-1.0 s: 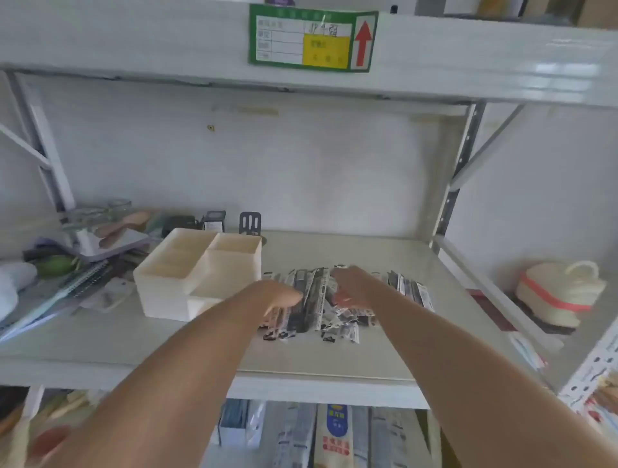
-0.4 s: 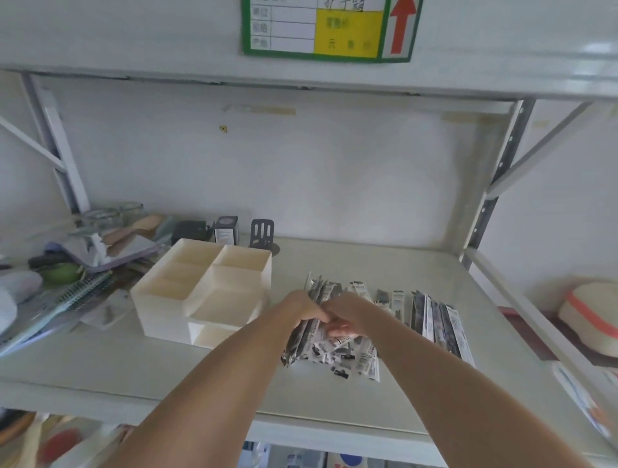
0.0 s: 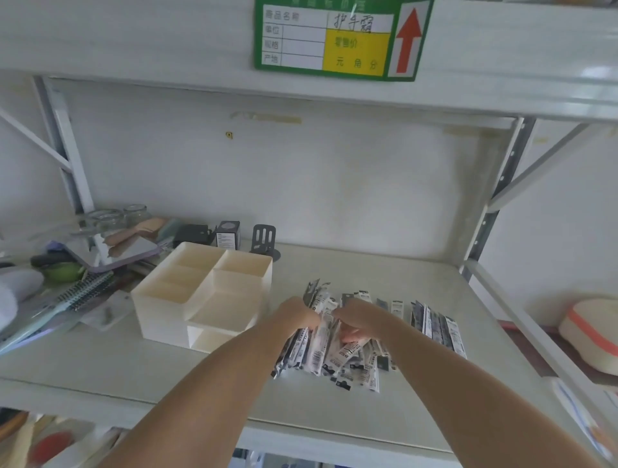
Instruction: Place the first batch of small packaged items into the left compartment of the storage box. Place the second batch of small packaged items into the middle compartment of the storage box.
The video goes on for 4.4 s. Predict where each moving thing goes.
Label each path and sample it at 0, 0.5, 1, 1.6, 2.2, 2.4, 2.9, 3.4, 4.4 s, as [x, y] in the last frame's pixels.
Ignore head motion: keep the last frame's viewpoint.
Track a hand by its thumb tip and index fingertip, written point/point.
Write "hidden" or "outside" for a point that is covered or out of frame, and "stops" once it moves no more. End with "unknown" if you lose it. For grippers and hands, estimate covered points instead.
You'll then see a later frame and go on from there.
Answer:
bundle of slim black-and-white packets: [308, 330] [276, 254] [194, 190] [211, 226] [204, 242] stops
bundle of slim black-and-white packets: [360, 354] [360, 354] [360, 354] [360, 354] [360, 354] [360, 354] [362, 345] [367, 343] [281, 201]
left hand: [307, 328]/[304, 326] [289, 229]/[290, 242] [215, 195]/[208, 194] [218, 252]/[233, 234] [273, 183]/[272, 172] [333, 244]/[317, 228] [383, 322]/[346, 311] [381, 338]/[359, 326] [300, 202]/[295, 187]
right hand: [336, 326]/[337, 318] [285, 217]/[264, 237] [204, 222]/[202, 236] [197, 262]/[204, 252] [317, 240]/[322, 264] [365, 267]/[365, 291] [379, 318]/[382, 330] [386, 334]/[387, 343] [272, 222]/[274, 216]

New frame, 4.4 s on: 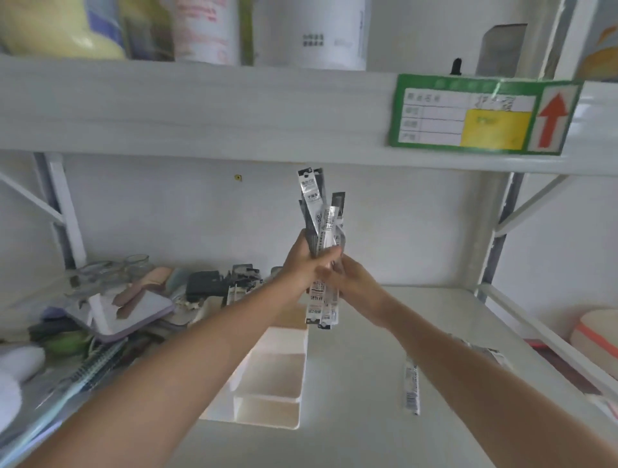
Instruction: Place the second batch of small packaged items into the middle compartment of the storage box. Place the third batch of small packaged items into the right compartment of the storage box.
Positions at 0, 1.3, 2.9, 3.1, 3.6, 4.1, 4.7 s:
bundle of slim black-and-white packets: [322, 248] [278, 285] [299, 287] stops
bundle of slim dark packets: [478, 378] [478, 378] [478, 378] [483, 386] [485, 382] [452, 367] [262, 244]
left hand: [340, 248]/[332, 232] [288, 272]/[275, 240] [431, 358]/[405, 363] [468, 360]/[419, 352] [483, 355]/[463, 355] [467, 355]/[450, 357] [292, 254]/[278, 251]
right hand: [315, 271]/[312, 263] [271, 308]/[276, 297] [538, 361]/[531, 373] [531, 364]/[523, 375] [500, 361]/[495, 365] [460, 350]/[453, 357] [272, 286]/[272, 293]

